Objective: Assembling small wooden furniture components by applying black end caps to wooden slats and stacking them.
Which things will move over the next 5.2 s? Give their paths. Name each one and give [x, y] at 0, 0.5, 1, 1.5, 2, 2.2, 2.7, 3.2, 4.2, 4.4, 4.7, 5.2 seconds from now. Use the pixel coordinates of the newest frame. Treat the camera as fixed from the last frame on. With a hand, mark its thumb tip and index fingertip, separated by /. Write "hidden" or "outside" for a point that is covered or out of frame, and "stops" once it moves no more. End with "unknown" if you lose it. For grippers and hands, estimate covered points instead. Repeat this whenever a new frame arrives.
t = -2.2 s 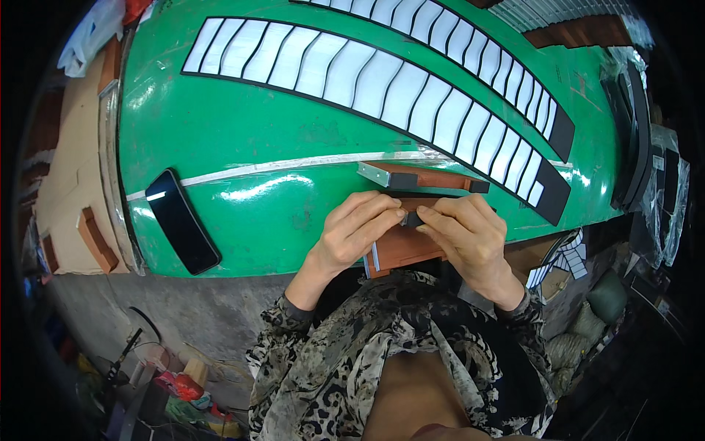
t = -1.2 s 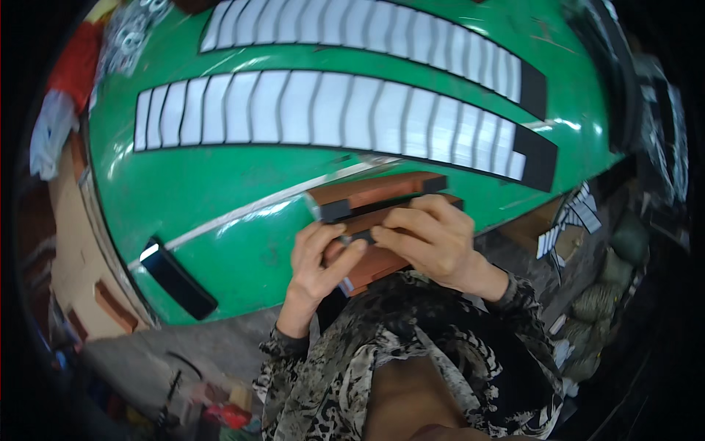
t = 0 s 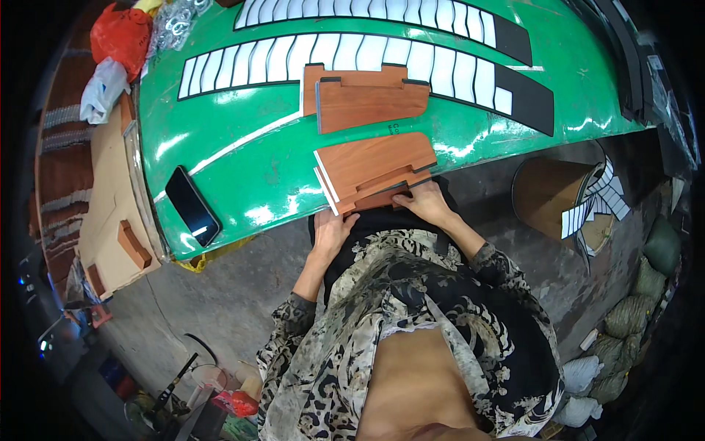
wooden panel with metal bracket: [374, 162] [374, 162] [375, 159] [370, 127] [365, 136] [371, 126] [378, 121] stops
wooden panel with metal bracket: [372, 191] [372, 191] [378, 183] [369, 139] [369, 151] [376, 154] stops
wooden panel with metal bracket: [378, 202] [379, 204] [389, 221] [374, 177] stops
left hand: [356, 220]/[342, 198] [358, 222]/[350, 202] [351, 235]/[351, 226] [333, 198]/[326, 184] [335, 179]/[312, 148] [329, 150]/[321, 125] [324, 135]/[323, 120] [330, 136]/[326, 123] [333, 134]/[326, 118] unknown
right hand: [397, 204]/[404, 182] [403, 225]/[402, 197] [423, 186]/[399, 153] [419, 150]/[415, 115] [424, 154]/[423, 125] [432, 138]/[428, 121] [442, 115]/[442, 99] [493, 48]/[510, 54] [499, 45]/[509, 53] [500, 45]/[509, 52] [512, 44]/[510, 50] [503, 45]/[500, 42]

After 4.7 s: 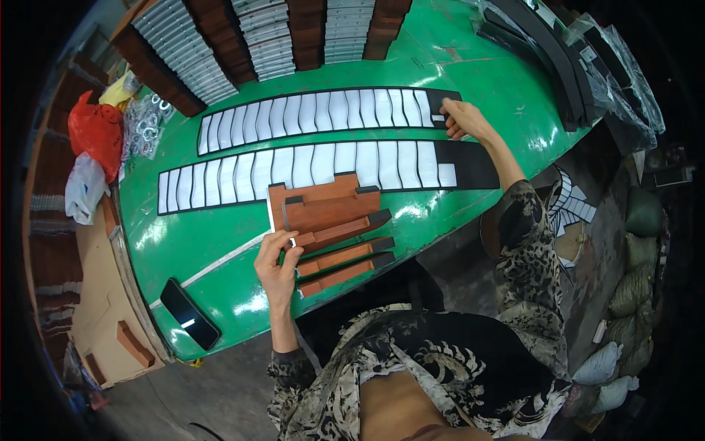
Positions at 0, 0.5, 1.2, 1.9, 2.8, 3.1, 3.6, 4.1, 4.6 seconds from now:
black adhesive pad: [443, 109] [437, 112] [431, 115] [330, 236] [305, 251] [305, 251] [305, 251] [312, 248] [313, 250]
left hand: [302, 247]/[294, 234] [302, 248]/[295, 236] [302, 250]/[295, 237] [318, 254]/[308, 239] unknown
right hand: [446, 112]/[445, 116] [437, 115]/[435, 113] [436, 121]/[429, 113] [350, 239]/[338, 221] [334, 248]/[319, 238] unknown

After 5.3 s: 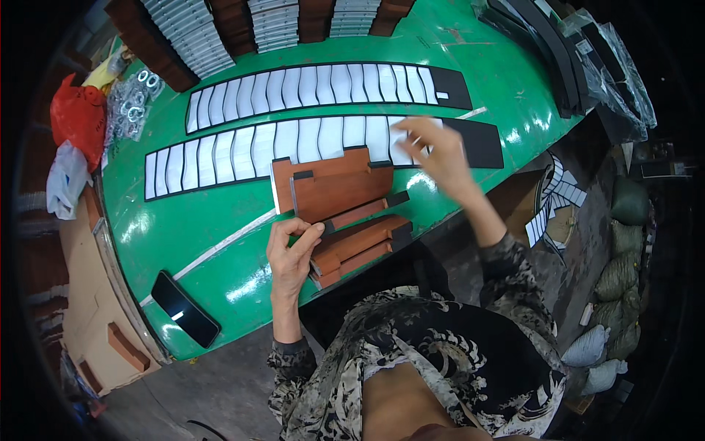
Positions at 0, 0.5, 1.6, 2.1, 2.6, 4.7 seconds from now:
wooden panel with metal bracket: [359, 212] [354, 211] [344, 202] stops
wooden panel with metal bracket: [359, 239] [359, 239] [353, 228] [347, 231] [345, 235] [348, 237]
black adhesive pad: [326, 227] [319, 221] [305, 191] stops
black adhesive pad: [443, 96] [441, 97] [389, 169] [338, 246] [326, 250] [315, 251]
left hand: [318, 238]/[321, 225] [309, 235]/[308, 219] [324, 251]/[314, 235] [331, 249]/[318, 231] stops
right hand: [394, 153]/[394, 132] [445, 109]/[444, 99] [395, 176]/[394, 162] [353, 246]/[350, 232] [349, 253]/[339, 235] [342, 249]/[333, 237]

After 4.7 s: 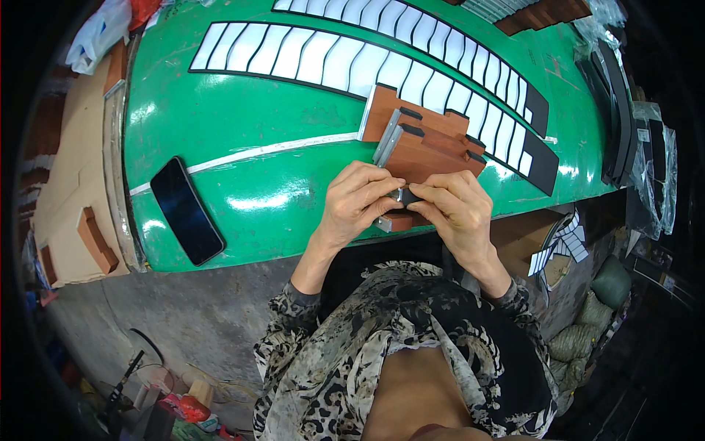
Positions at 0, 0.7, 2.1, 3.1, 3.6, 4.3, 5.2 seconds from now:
wooden panel with metal bracket: [424, 195] [440, 194] stops
black adhesive pad: hidden [525, 144] [469, 212] [399, 222] [398, 221] [398, 214] [395, 215]
left hand: [400, 205]/[401, 181] [377, 198]/[396, 188] [381, 227]/[375, 209] [391, 229]/[386, 209] [391, 229]/[386, 209] [384, 219]/[378, 203] [384, 223]/[379, 204]
right hand: [416, 205]/[418, 189] [523, 151]/[524, 142] [478, 207]/[469, 197] [408, 233]/[408, 213] [406, 232]/[407, 214] [407, 228]/[412, 204] [406, 225]/[409, 209]

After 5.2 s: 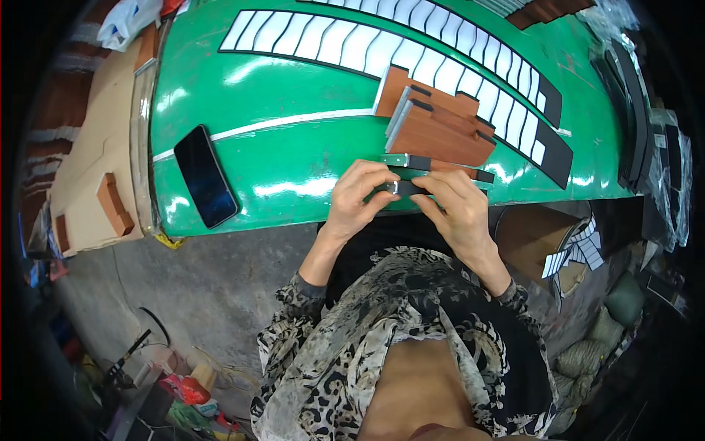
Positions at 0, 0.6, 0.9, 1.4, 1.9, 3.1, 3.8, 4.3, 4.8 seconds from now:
black adhesive pad: [409, 189] [414, 192] [414, 192] [413, 192] [426, 193] hidden [414, 195] [411, 193] [409, 192]
right hand: [419, 200]/[422, 182] [424, 204]/[427, 189] [426, 205]/[431, 191] [427, 202]/[428, 188] [439, 201]/[441, 186] unknown

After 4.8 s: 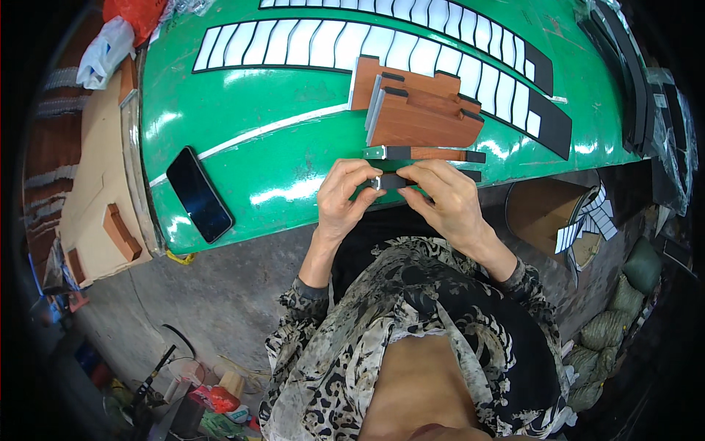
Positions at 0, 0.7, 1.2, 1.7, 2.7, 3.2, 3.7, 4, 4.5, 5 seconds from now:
wooden panel with metal bracket: [407, 77] [407, 77] [420, 95] [413, 114] [454, 105] [417, 106] [401, 111] [408, 112] [402, 117] [404, 125]
wooden panel with metal bracket: [426, 92] [426, 92] [426, 111] [423, 125] [460, 117] [420, 117] [406, 123] [411, 124] [406, 130] [408, 137]
wooden panel with metal bracket: [426, 120] [426, 120] [422, 125] [422, 137] [459, 130] [420, 131] [402, 136] [406, 135] [401, 141] [403, 150]
wooden panel with metal bracket: [430, 153] [430, 153] [430, 142] [432, 150] [467, 142] [428, 142] [410, 148] [415, 149] [412, 154] [413, 164]
wooden panel with metal bracket: [419, 180] [425, 158] [420, 166] [424, 161] [462, 156] [427, 154] [407, 160] [409, 159] [405, 165] [405, 174]
black adhesive pad: [392, 76] [392, 76] [387, 101] [386, 131] hidden hidden [361, 126] [370, 127] [365, 135] [367, 137]
black adhesive pad: [395, 92] [395, 92] [390, 115] [389, 144] hidden hidden [363, 140] [370, 141] [367, 149] [366, 151]
black adhesive pad: [398, 152] [398, 152] [393, 133] [395, 158] hidden hidden [368, 153] [377, 155] [373, 164] [371, 168]
black adhesive pad: [391, 181] [385, 134] [376, 150] [378, 172] hidden hidden [362, 165] [367, 167] [362, 174] [359, 176]
right hand: [404, 194]/[406, 174] [489, 148]/[498, 120] [478, 112]/[464, 96] [500, 121]/[467, 95] [362, 137]/[395, 59] [323, 145]/[335, 82] [448, 113]/[462, 61] [435, 158]/[442, 92] [432, 175]/[440, 102] [445, 179]/[448, 117]

